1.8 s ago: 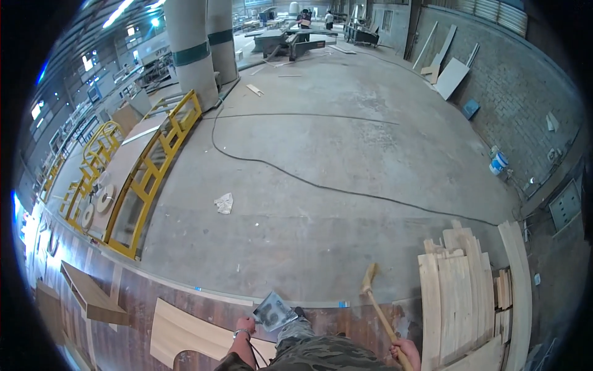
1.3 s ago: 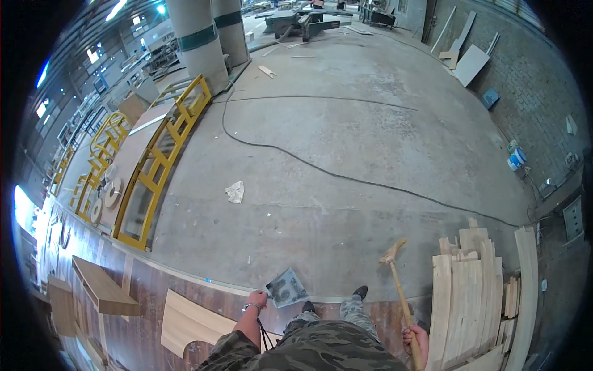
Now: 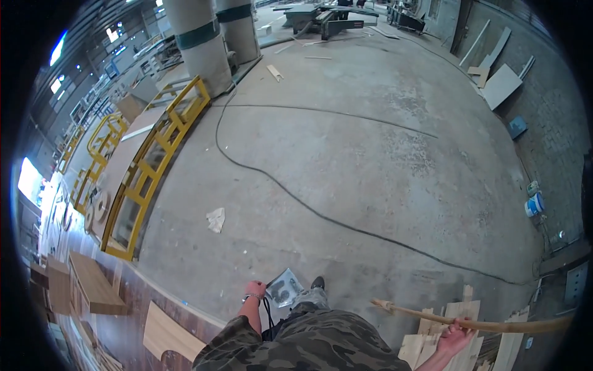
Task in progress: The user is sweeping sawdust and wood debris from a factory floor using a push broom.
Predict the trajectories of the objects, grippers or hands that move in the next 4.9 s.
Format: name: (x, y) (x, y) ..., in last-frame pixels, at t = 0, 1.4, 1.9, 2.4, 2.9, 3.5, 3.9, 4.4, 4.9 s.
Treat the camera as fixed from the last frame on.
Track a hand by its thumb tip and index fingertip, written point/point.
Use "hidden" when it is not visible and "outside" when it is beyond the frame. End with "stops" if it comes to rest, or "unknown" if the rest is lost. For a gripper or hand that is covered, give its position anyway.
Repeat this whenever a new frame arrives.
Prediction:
broom with bamboo handle: (431, 317) (488, 250) (487, 225) (497, 198) (507, 181) (503, 199) (514, 201) (514, 164) (516, 148)
metal dustpan with long handle: (284, 288) (351, 210) (377, 174) (411, 149) (428, 150) (448, 147) (450, 142) (437, 132) (440, 118)
left hand: (264, 285)/(264, 287) (326, 190)/(322, 196) (356, 167)/(348, 169) (395, 135)/(390, 136) (414, 128)/(411, 129) (441, 127)/(439, 127) (441, 118)/(439, 116) (433, 119)/(431, 119) (435, 112)/(435, 113)
right hand: (473, 325)/(468, 316) (507, 250)/(505, 254) (508, 225)/(502, 230) (514, 195)/(511, 199) (521, 186)/(518, 187) (518, 207)/(514, 207) (509, 195)/(508, 197) (508, 162)/(508, 163) (509, 146)/(509, 147)

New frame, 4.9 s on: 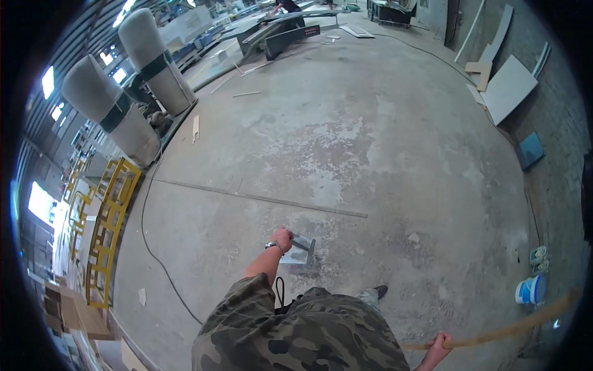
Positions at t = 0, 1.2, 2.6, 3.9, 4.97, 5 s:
broom with bamboo handle: (454, 344) (515, 217) (474, 98) (432, 71) (423, 72) (424, 73)
metal dustpan with long handle: (298, 251) (366, 213) (383, 170) (386, 179) (360, 177) (362, 177)
left hand: (288, 241)/(292, 240) (368, 187)/(367, 186) (386, 148)/(383, 148) (394, 160)/(392, 162) (374, 160)/(371, 162) (375, 161)/(372, 163)
right hand: (441, 333)/(439, 337) (501, 211)/(500, 214) (476, 92)/(477, 93) (429, 65)/(430, 66) (421, 69)/(423, 70) (422, 69)/(423, 70)

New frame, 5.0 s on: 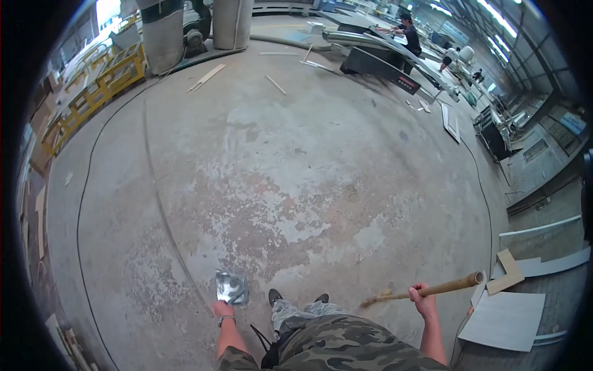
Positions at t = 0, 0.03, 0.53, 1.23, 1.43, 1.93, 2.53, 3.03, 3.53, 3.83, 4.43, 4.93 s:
broom with bamboo handle: (408, 295) (407, 297) (398, 294) (397, 286) (405, 288) (423, 291) (433, 290) (435, 281) (434, 235) (420, 223) (402, 234) (381, 245)
left hand: (229, 305)/(226, 303) (231, 306)/(228, 303) (253, 310)/(251, 307) (265, 316)/(260, 310) (261, 317)/(256, 309) (249, 296)/(235, 288) (475, 270)/(469, 271) unknown
right hand: (412, 289)/(414, 290) (412, 290)/(414, 291) (410, 286)/(410, 285) (403, 284)/(406, 283) (408, 286)/(409, 286) (419, 290)/(421, 290) (425, 288)/(427, 292) (417, 285)/(418, 288) (410, 266)/(412, 268) (398, 261)/(401, 265) (422, 266)/(423, 264) (432, 239)/(431, 243)

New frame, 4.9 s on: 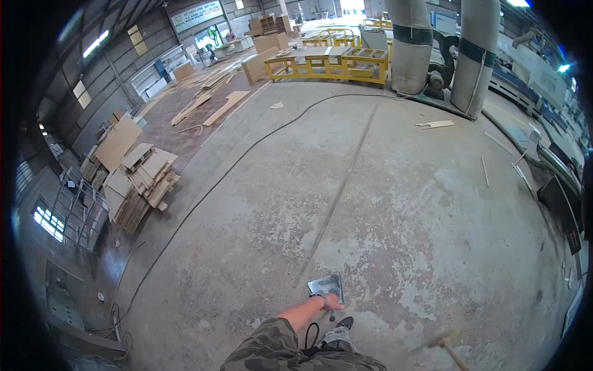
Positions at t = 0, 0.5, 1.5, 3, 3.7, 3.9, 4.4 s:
broom with bamboo handle: (456, 358) (463, 321) (451, 263) (464, 188) (461, 142) (445, 158) (470, 129)
left hand: (345, 306)/(333, 307) (442, 313)/(449, 286) (420, 261)/(422, 258) (445, 214)/(441, 213) (451, 168)/(449, 167) (429, 186)/(426, 185) (464, 149)/(464, 147)
right hand: outside (496, 365)/(498, 363) (540, 298)/(539, 291) (516, 158)/(516, 161) (518, 116)/(517, 115) (490, 128)/(489, 130) (517, 104)/(517, 104)

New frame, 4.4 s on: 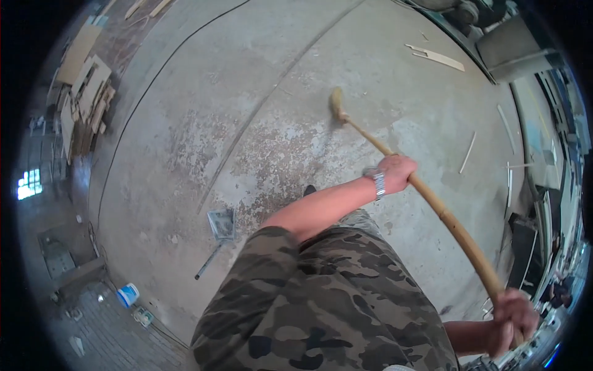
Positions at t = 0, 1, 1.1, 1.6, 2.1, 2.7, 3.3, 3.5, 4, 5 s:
broom with bamboo handle: (419, 185) (438, 164) (407, 154) (366, 124) (412, 104) (424, 121) (375, 72) (391, 87) (392, 39) (386, 57)
left hand: (406, 176)/(407, 174) (419, 166)/(418, 162) (383, 156)/(381, 153) (350, 137)/(348, 136) (393, 131)/(391, 126) (398, 132)/(396, 127) (349, 90)/(350, 89) (368, 105)/(369, 104) (373, 77)/(376, 76) (374, 96)/(374, 92)
right hand: (514, 322)/(519, 313) (557, 264)/(555, 258) (540, 249)/(543, 236) (495, 138)/(495, 135) (578, 214)/(578, 197) (529, 176)/(528, 172) (490, 112)/(488, 107) (494, 117)/(493, 112) (544, 66)/(546, 69) (544, 89)/(546, 82)

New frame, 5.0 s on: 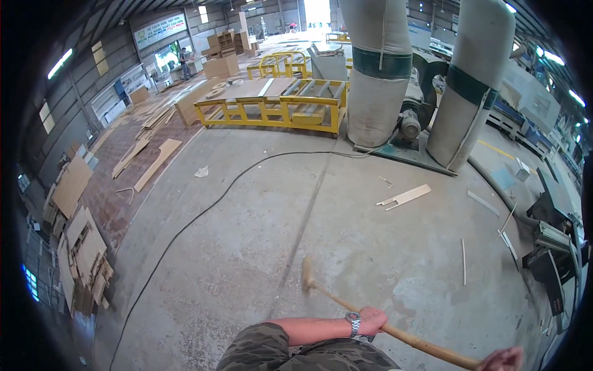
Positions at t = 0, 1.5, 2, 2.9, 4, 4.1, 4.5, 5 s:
broom with bamboo handle: (391, 330) (436, 287) (393, 263) (379, 235) (392, 247) (380, 217) (352, 200) (367, 219)
left hand: (381, 328)/(380, 324) (415, 293)/(416, 292) (374, 268)/(374, 267) (372, 249)/(373, 249) (382, 266)/(382, 264) (372, 240)/(373, 239) (346, 217)/(347, 217) (364, 252)/(365, 252)
right hand: (499, 370)/(507, 353) (528, 339)/(530, 332) (456, 284)/(456, 279) (422, 254)/(424, 252) (463, 274)/(473, 269) (459, 269)/(468, 262) (373, 203)/(375, 200) (330, 203)/(335, 201)

